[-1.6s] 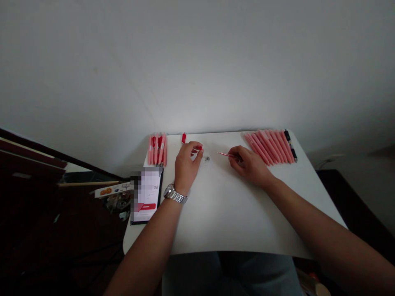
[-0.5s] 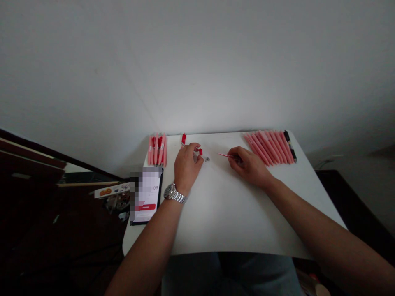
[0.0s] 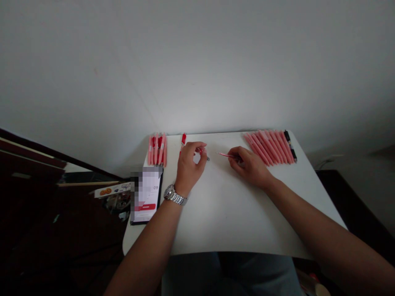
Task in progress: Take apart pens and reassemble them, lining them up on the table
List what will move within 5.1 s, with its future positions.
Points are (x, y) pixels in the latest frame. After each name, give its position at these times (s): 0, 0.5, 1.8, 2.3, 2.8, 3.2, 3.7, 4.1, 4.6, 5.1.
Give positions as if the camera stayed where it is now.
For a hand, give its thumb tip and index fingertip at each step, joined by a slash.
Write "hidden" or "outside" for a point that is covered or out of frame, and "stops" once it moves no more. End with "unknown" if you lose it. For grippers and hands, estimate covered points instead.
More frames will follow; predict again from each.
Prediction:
red pen body: (235, 158) (235, 162) (231, 162) (231, 161) (229, 163) (228, 162) (231, 160) stops
left hand: (204, 152)/(206, 147) (219, 160)/(218, 154) (220, 161)/(222, 157) (221, 160)/(222, 156) (221, 161)/(228, 155) (220, 157)/(224, 155) stops
right hand: (231, 161)/(230, 158) (229, 164)/(228, 161) (228, 165)/(221, 161) (227, 165)/(222, 161) (228, 166)/(224, 170) (224, 165)/(221, 164) (228, 162)/(220, 158) (226, 164)/(225, 160) (227, 163)/(223, 155) (227, 163)/(223, 159)

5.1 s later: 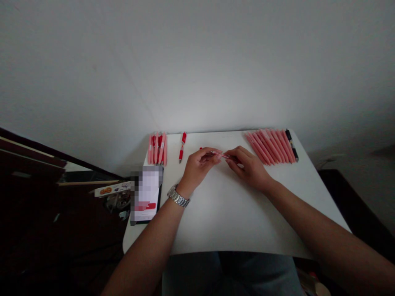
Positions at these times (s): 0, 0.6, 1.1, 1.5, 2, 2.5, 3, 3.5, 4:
clear pen barrel: (218, 155) (218, 153) (218, 154) (218, 155) (215, 152) (207, 147) (197, 145) (192, 147) (193, 152)
left hand: (222, 157)/(222, 154) (223, 158)/(222, 154) (223, 158)/(221, 155) (222, 158)/(219, 156) (219, 155)/(219, 152) (209, 148)/(209, 147) (196, 142)/(195, 145) (192, 148)/(193, 138) (197, 154)/(198, 148)

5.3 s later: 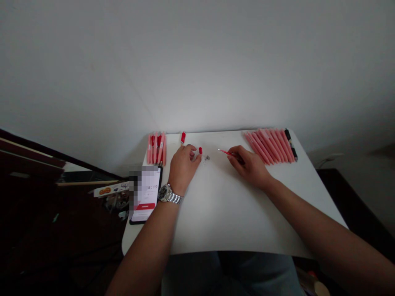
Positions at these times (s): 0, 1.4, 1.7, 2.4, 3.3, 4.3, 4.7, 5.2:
red ink refill: (225, 152) (220, 156) (218, 154) (210, 148) (191, 145) (194, 149) (196, 151) (196, 153)
left hand: (200, 156)/(198, 151) (220, 158)/(219, 155) (217, 154)/(215, 153) (200, 144)/(199, 146) (192, 149)/(192, 139) (195, 153)/(196, 152) stops

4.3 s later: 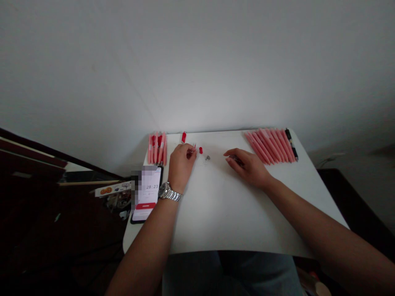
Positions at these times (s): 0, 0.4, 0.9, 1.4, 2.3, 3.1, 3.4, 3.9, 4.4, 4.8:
red pen body: (235, 159) (235, 158) (235, 158) (233, 158) (230, 161) (226, 153) (226, 153) (227, 152) stops
left hand: (195, 152)/(196, 152) (196, 153)/(197, 152) (195, 151)/(196, 151) (198, 146)/(198, 146) (219, 163)/(221, 158) (212, 155)/(214, 153) (213, 157)/(213, 154) (212, 155)/(213, 152) (212, 157)/(214, 151) (213, 159)/(216, 153)
right hand: (228, 160)/(225, 157) (228, 161)/(225, 158) (228, 161)/(225, 157) (231, 161)/(220, 148) (225, 166)/(227, 161) (228, 157)/(228, 153) (228, 156)/(226, 155) (230, 155)/(228, 151) (233, 153)/(230, 150) (233, 153)/(229, 150)

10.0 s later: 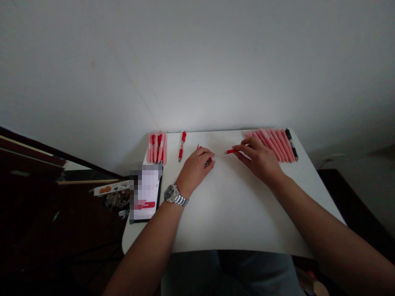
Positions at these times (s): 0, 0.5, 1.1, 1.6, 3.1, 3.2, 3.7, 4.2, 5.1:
left hand: (213, 161)/(217, 157) (214, 161)/(217, 155) (198, 147)/(202, 148) (199, 152)/(202, 148) (185, 140)/(189, 146) (185, 140)/(189, 146) (187, 141)/(190, 147) stops
right hand: (237, 153)/(234, 149) (238, 151)/(237, 149) (236, 154)/(238, 153) (236, 153)/(237, 152) (234, 156)/(246, 163) (235, 156)/(246, 163) (239, 156)/(250, 163) (236, 152)/(248, 158) (235, 155)/(234, 150)

